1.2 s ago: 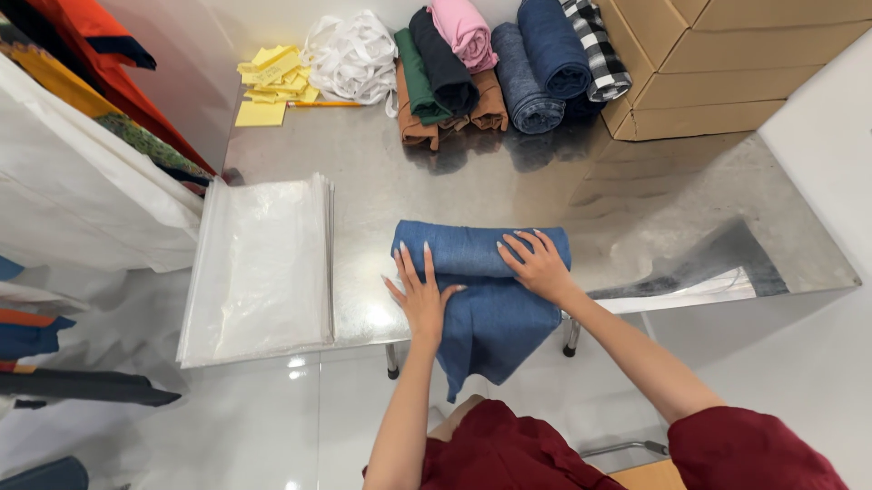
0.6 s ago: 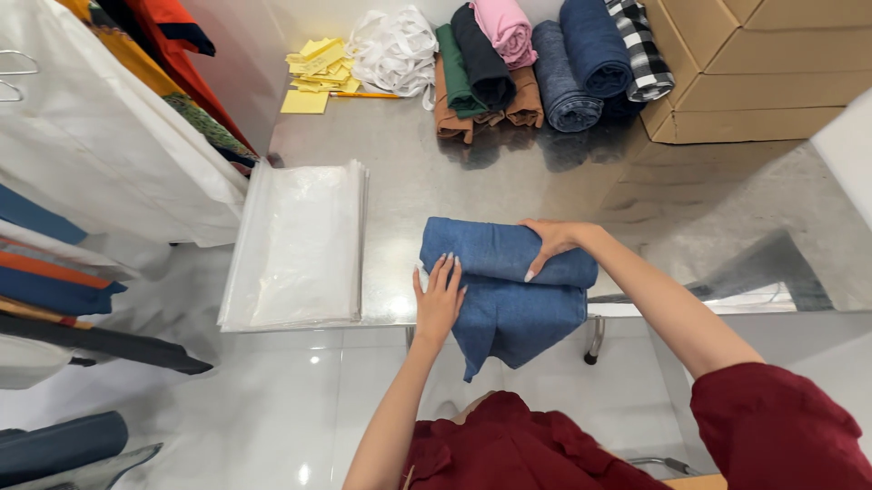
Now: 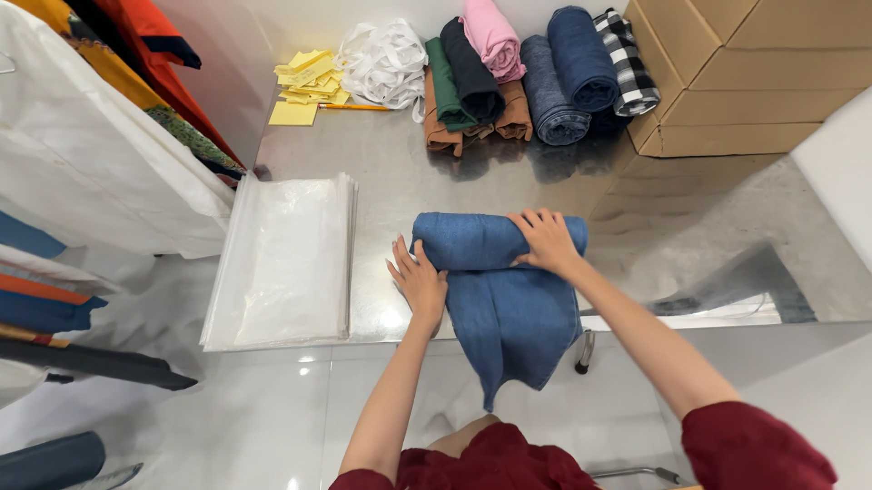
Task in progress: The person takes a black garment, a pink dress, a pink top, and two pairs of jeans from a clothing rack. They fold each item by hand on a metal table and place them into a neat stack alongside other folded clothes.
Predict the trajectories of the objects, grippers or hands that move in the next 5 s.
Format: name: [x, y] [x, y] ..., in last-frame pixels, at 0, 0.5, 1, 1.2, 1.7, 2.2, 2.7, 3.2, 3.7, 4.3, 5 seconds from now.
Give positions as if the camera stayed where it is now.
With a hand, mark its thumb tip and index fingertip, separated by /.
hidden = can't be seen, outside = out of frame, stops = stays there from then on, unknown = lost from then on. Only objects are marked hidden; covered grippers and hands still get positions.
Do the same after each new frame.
blue denim jeans: [501, 264] [506, 264] [490, 247] [487, 242] [486, 239] [488, 247] [492, 247] [482, 251] [478, 259] [475, 258] [465, 265]
left hand: [443, 274]/[418, 242] [479, 296]/[461, 298] [444, 263]/[438, 271] [444, 259]/[437, 265] [488, 291]/[473, 258] [486, 288]/[467, 259] [486, 289]/[472, 256] [462, 282]/[457, 271] [496, 335]/[477, 293] [489, 322]/[466, 277] [466, 332]/[471, 302]
right hand: [517, 262]/[508, 217] [525, 254]/[521, 223] [508, 230]/[502, 207] [514, 218]/[499, 200] [501, 228]/[492, 201] [491, 234]/[491, 212] [500, 251]/[480, 198] [493, 241]/[477, 215] [480, 269]/[474, 233] [491, 270]/[487, 228] [479, 258]/[472, 221]

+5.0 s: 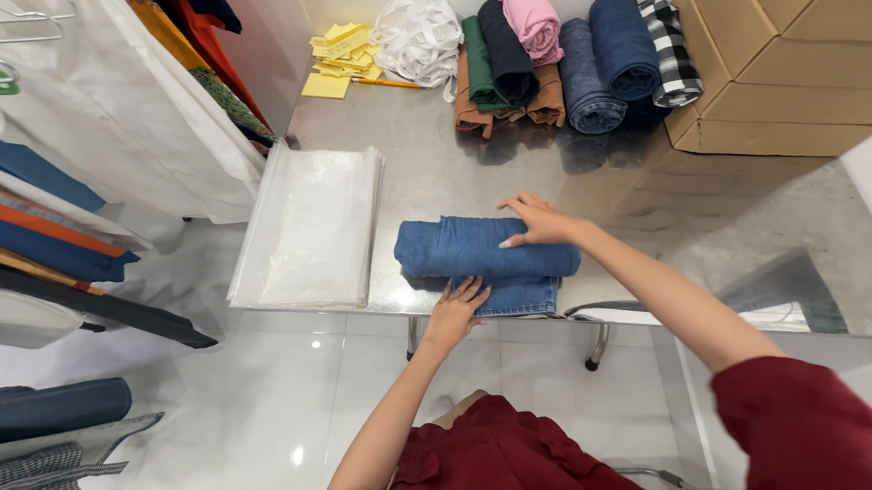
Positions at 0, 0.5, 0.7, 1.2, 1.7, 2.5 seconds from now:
blue denim jeans: [486, 253] [483, 262] [485, 250] [496, 251] [507, 240] [596, 144]
left hand: [482, 321]/[490, 291] [469, 309]/[480, 295] [475, 296]/[476, 284] [495, 242]/[473, 269] [508, 221]/[475, 255] [609, 111]/[577, 143]
right hand: [502, 247]/[497, 210] [497, 281]/[497, 226] [502, 269]/[504, 217] [505, 277]/[508, 244] [511, 259]/[527, 221] [610, 149]/[600, 146]

